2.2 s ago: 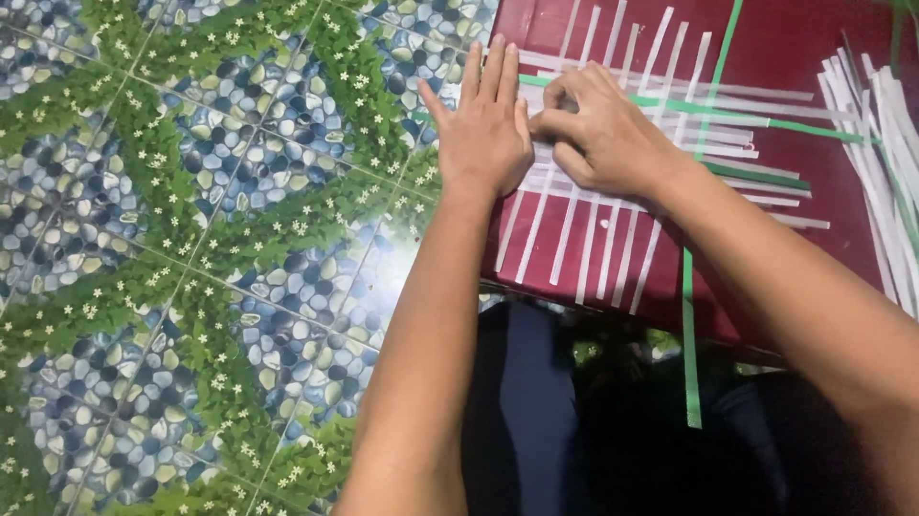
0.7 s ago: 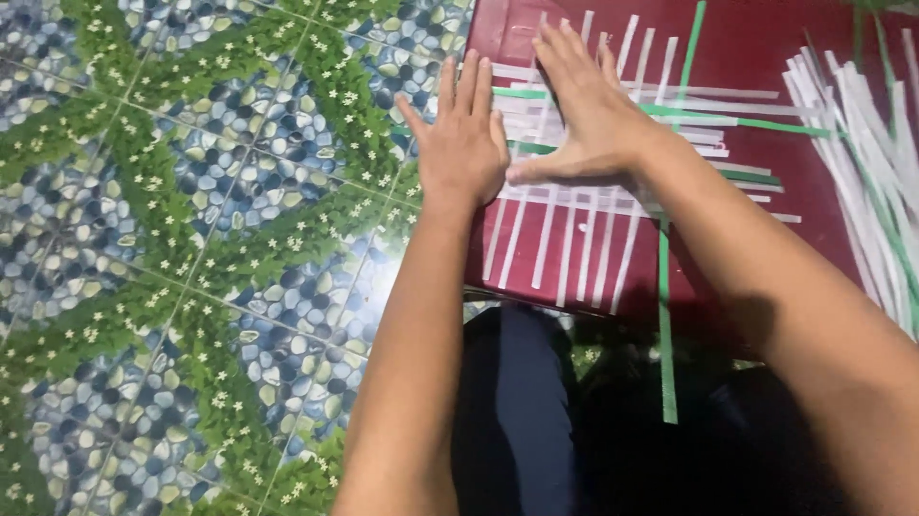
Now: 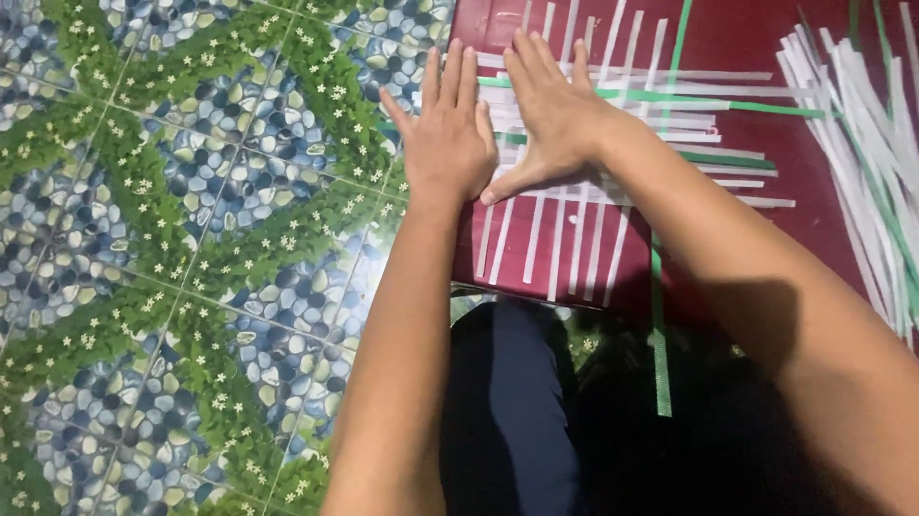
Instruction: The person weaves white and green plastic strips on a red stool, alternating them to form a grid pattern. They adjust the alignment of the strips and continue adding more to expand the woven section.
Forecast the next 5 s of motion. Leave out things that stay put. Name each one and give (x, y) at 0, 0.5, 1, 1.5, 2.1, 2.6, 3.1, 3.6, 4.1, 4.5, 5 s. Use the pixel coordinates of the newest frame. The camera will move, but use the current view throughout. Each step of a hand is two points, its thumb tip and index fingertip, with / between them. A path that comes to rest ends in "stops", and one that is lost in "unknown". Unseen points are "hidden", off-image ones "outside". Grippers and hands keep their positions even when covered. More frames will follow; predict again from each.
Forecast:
single white plastic strip: hidden hidden hidden hidden hidden hidden hidden hidden hidden (806, 221) (853, 195)
left hand: (485, 102)/(471, 47) (487, 105)/(470, 47) (483, 103)/(470, 46) (513, 93)/(509, 36) (518, 113)/(517, 62) stops
right hand: (483, 204)/(498, 49) (523, 204)/(539, 39) (507, 206)/(533, 51) (506, 202)/(534, 53) (649, 137)/(691, 72) (762, 87)/(764, 68) (776, 89)/(770, 93) (734, 90)/(731, 92) (694, 82)/(690, 94) (692, 86)/(698, 102) (724, 69)/(741, 59)

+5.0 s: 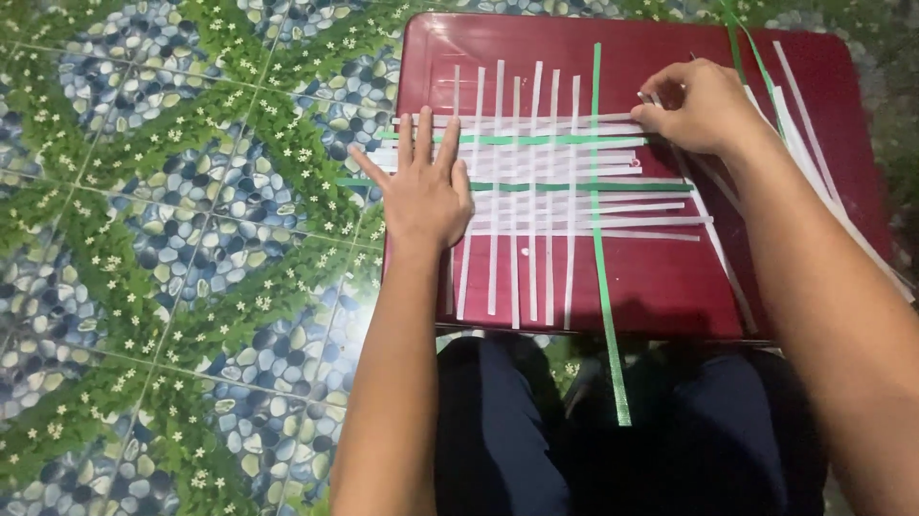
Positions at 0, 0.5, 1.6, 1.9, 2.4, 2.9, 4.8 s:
right hand: (632, 111)/(645, 102) (597, 115)/(595, 119) (515, 158)/(519, 124) (518, 155)/(520, 124) (514, 152)/(520, 124) (497, 183)/(518, 126) outside/(724, 462)

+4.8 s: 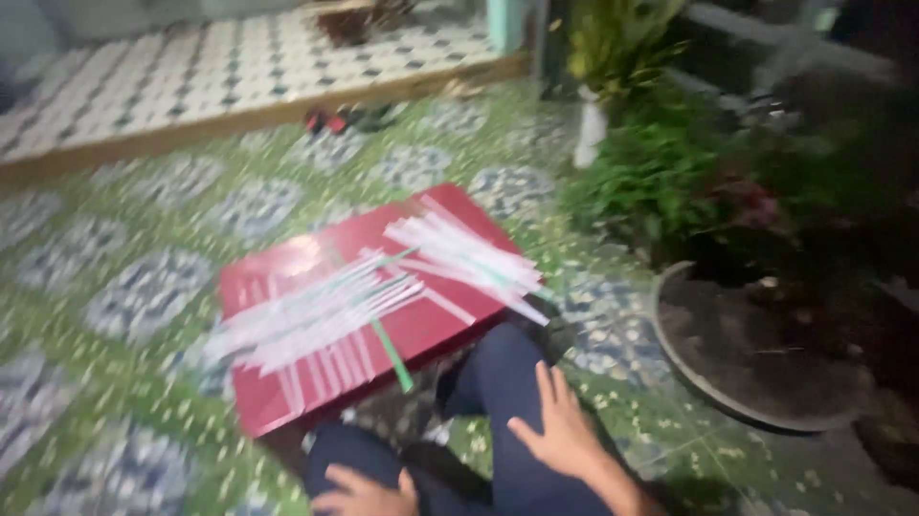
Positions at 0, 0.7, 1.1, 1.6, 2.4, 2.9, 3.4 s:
woven mat of white and green strips: (316, 315) (316, 315) (316, 315) (316, 315) (316, 315) (358, 257) (357, 256)
right hand: (513, 420)/(541, 364) (595, 264)/(598, 247) (600, 276)/(597, 264) (567, 386)/(562, 374) (499, 287)/(490, 277) (414, 276)/(404, 213) (414, 270)/(389, 211)

